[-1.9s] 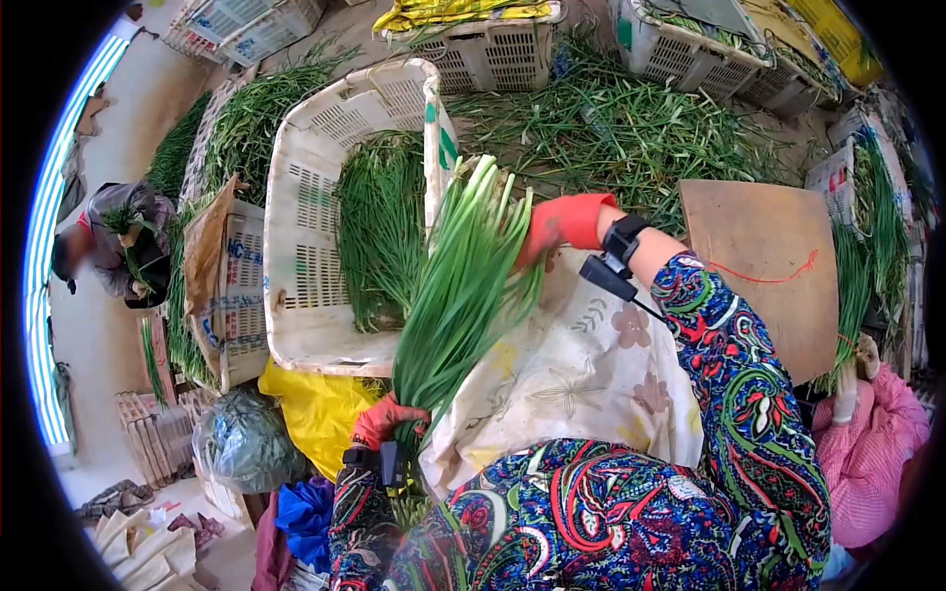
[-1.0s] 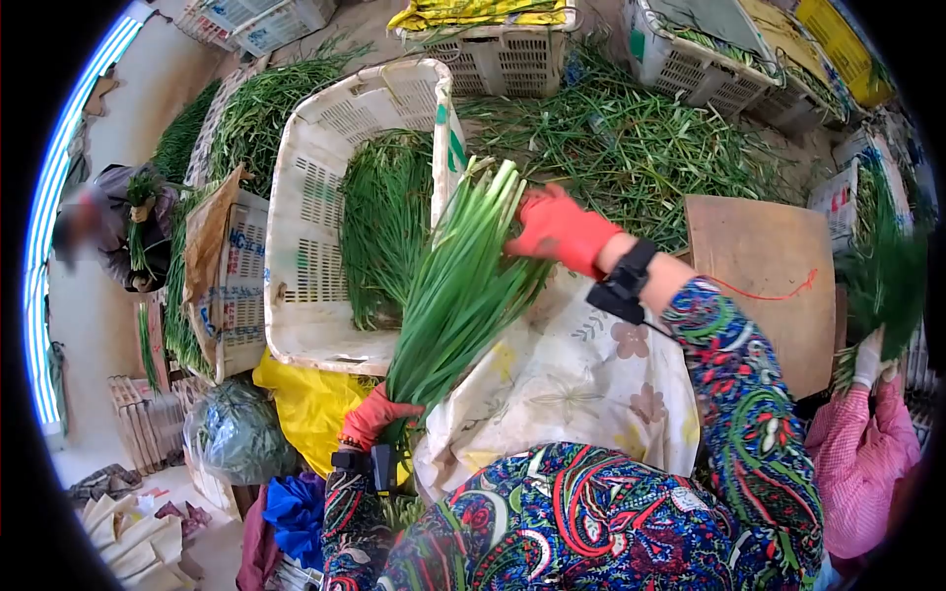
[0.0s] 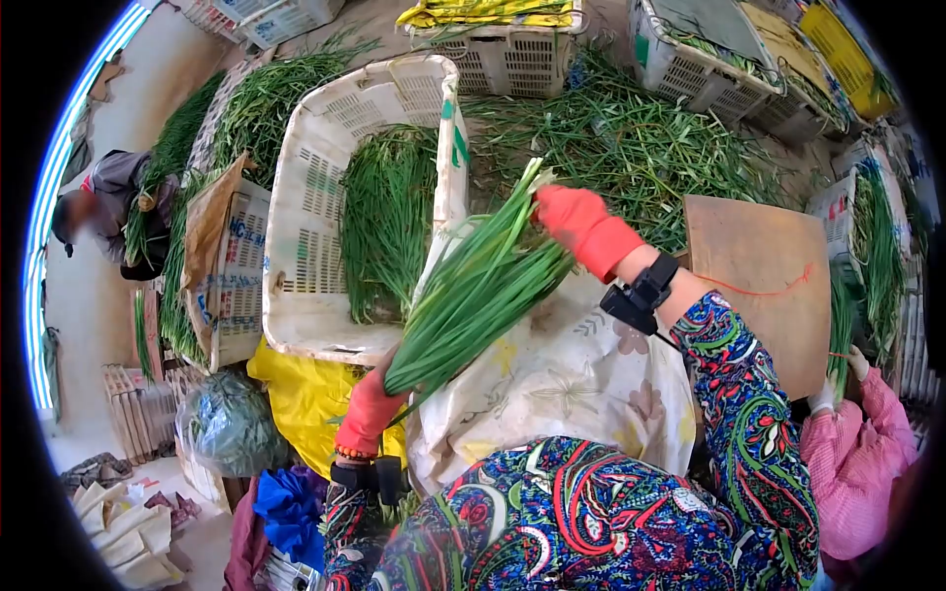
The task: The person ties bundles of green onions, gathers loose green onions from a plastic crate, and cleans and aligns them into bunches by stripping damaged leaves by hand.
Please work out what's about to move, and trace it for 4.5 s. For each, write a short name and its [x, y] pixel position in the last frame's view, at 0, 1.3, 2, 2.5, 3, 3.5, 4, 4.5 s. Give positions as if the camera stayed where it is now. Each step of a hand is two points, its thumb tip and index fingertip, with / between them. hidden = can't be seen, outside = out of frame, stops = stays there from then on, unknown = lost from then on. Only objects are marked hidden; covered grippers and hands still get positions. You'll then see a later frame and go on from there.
bunch of green onions: [476, 295] [483, 299] [495, 281] [487, 323] [501, 306] [492, 307] [479, 305] [475, 306]
loose green onion leaves: hidden [478, 201] [567, 45] [451, 218] [488, 149] [569, 42] hidden hidden
left hand: [416, 385]/[402, 344] [412, 381]/[404, 336] [427, 397]/[410, 355] [400, 377]/[404, 356] [428, 381]/[422, 345] [421, 408]/[415, 381] stops
right hand: [539, 209]/[544, 206] [509, 151]/[509, 149] [708, 53]/[692, 52] [509, 116]/[516, 121] [521, 171]/[523, 172] [604, 34]/[593, 43] [539, 247]/[542, 232] [523, 250]/[528, 246]

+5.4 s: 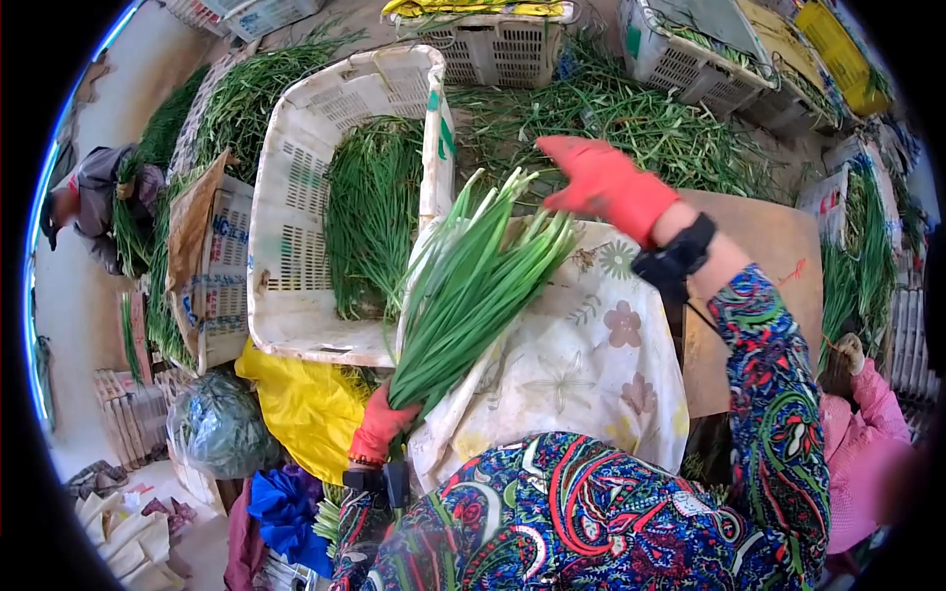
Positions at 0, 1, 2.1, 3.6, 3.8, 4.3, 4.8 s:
bunch of green onions: [473, 295] [464, 303] [360, 223] [504, 343] [482, 369] [476, 367] [470, 368]
left hand: [419, 405]/[406, 373] [422, 405]/[399, 370] [221, 307]/[216, 243] [448, 372]/[466, 371] [411, 394]/[447, 400] [405, 416]/[424, 410] [381, 419]/[430, 398]
right hand: [550, 198]/[545, 137] [524, 258]/[524, 249] [598, 149]/[597, 150] [537, 221]/[479, 244] [631, 212]/[566, 242] [621, 166]/[602, 167] [616, 319]/[588, 374]

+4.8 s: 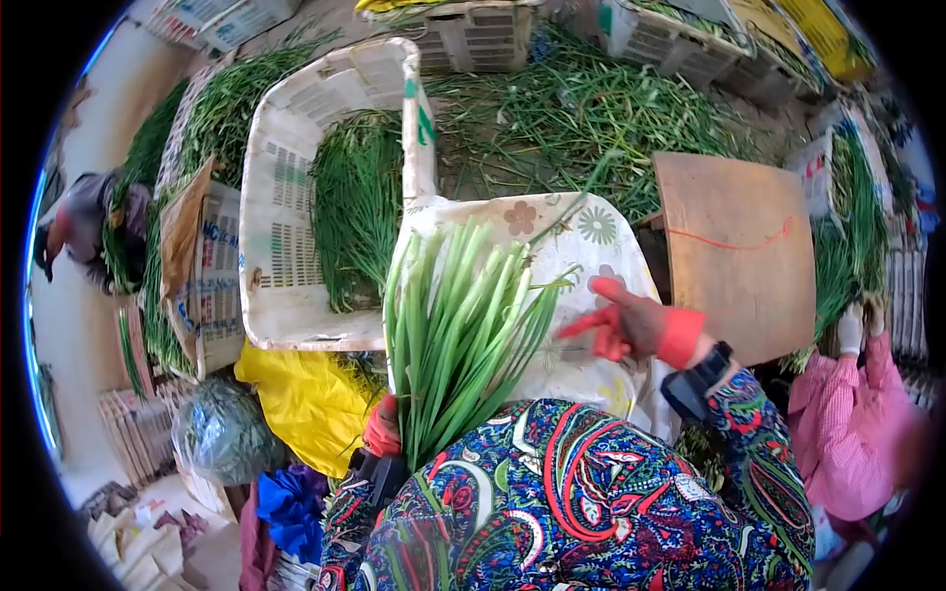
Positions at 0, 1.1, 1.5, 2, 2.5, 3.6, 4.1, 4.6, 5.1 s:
bunch of green onions: [458, 343] [410, 336] [443, 343] [430, 329] [421, 334] [424, 336] [415, 338] [438, 340] [444, 335]
left hand: [373, 399]/[421, 377] [356, 390]/[443, 366] [403, 433]/[474, 388] [420, 398]/[442, 363] [386, 372]/[439, 365] [386, 349]/[425, 344] [405, 378]/[428, 345] [400, 393]/[441, 367] [395, 370]/[437, 370]
right hand: [597, 278]/[574, 337] [520, 242]/[496, 272] [527, 273]/[538, 309] [476, 268]/[478, 299] [641, 62]/[618, 57] [461, 263]/[449, 255] [442, 285]/[448, 316] [678, 30]/[642, 15] [487, 154]/[476, 117]

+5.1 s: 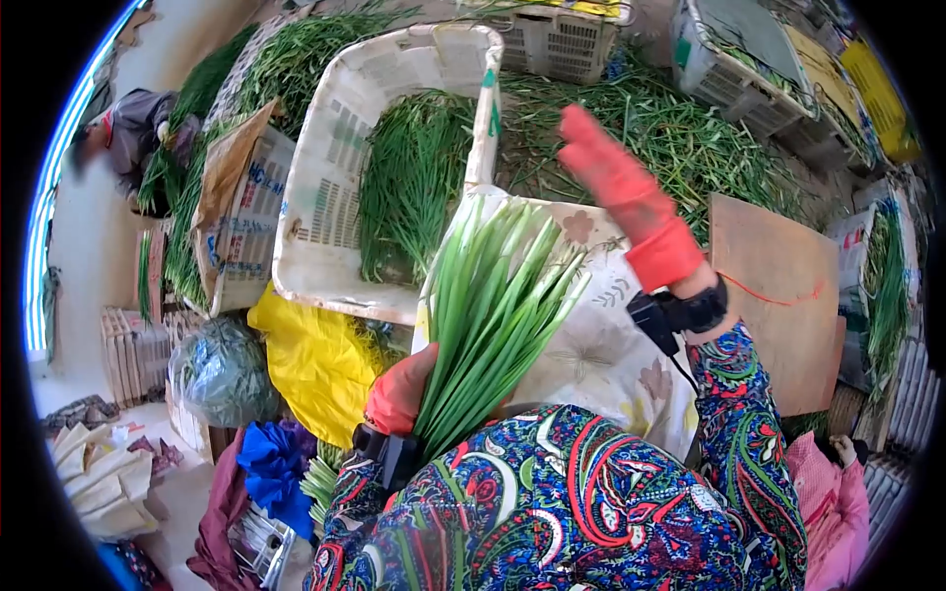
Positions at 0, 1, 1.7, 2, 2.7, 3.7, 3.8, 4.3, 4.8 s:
bunch of green onions: [488, 322] [493, 323] [478, 319] [482, 322] [503, 327] [519, 311] [521, 310] [520, 320] [578, 178]
left hand: [432, 346]/[471, 354] [414, 350]/[452, 357] [444, 381]/[470, 342] [438, 374]/[465, 340] [448, 382]/[479, 346] [485, 335]/[530, 343] [489, 331]/[536, 348] [501, 347]/[532, 343] [534, 237]/[572, 188]
right hand: [578, 156]/[571, 119] [613, 111]/[601, 94] [513, 283]/[511, 275] [657, 261]/[625, 235] [554, 170]/[519, 154] [539, 187]/[498, 160] [537, 188]/[493, 164] [532, 202]/[503, 184] outside

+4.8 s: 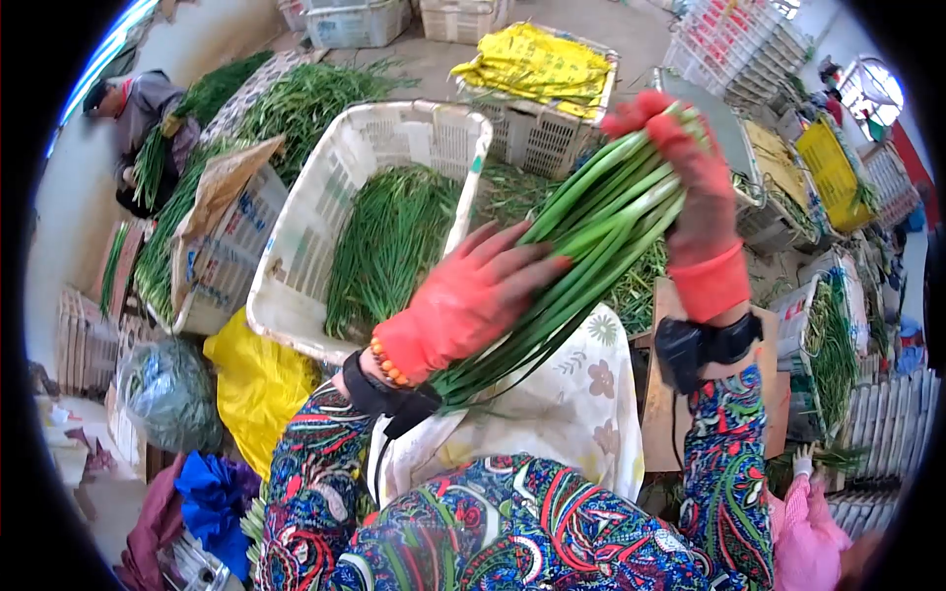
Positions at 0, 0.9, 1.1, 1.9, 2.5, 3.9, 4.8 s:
bunch of green onions: [569, 251] [525, 284] [517, 265] [486, 296] [471, 331] [486, 352] [476, 354]
left hand: [525, 296]/[559, 261] [495, 330]/[543, 340] [482, 356]/[517, 348] [390, 357]/[405, 307] [353, 388]/[383, 344] [385, 383]/[426, 343] [382, 374]/[422, 337]
right hand: [675, 127]/[644, 96] [485, 427]/[456, 415] [484, 424]/[454, 420] [488, 421]/[463, 387] [470, 355]/[450, 325] [549, 188]/[552, 217] [524, 329]/[510, 314]

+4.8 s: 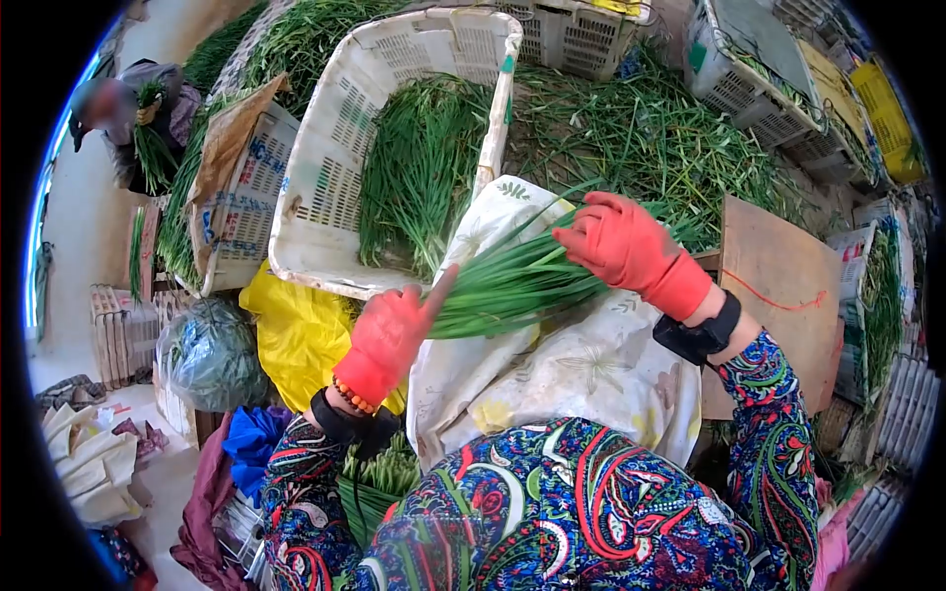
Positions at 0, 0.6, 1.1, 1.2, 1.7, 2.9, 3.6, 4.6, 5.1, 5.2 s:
bunch of green onions: [517, 284] [518, 280] [551, 256] [574, 253] [517, 273] [515, 241] [502, 257] [764, 196] [796, 317] [796, 318]
left hand: [409, 313]/[451, 267] [413, 306]/[450, 259] [427, 297]/[465, 266] [426, 299]/[459, 271] [417, 303]/[475, 266] [407, 301]/[434, 243] [404, 301]/[434, 244] [329, 249]/[319, 203] [375, 261]/[374, 213] [377, 261]/[377, 214]
right hand: [575, 252]/[557, 234] [471, 169]/[442, 172] [410, 219]/[387, 217] [440, 188]/[406, 177] [523, 239]/[510, 192] [480, 302]/[500, 294] [561, 228]/[561, 131] [785, 241]/[801, 172] [785, 321]/[825, 314] [777, 318]/[819, 315]

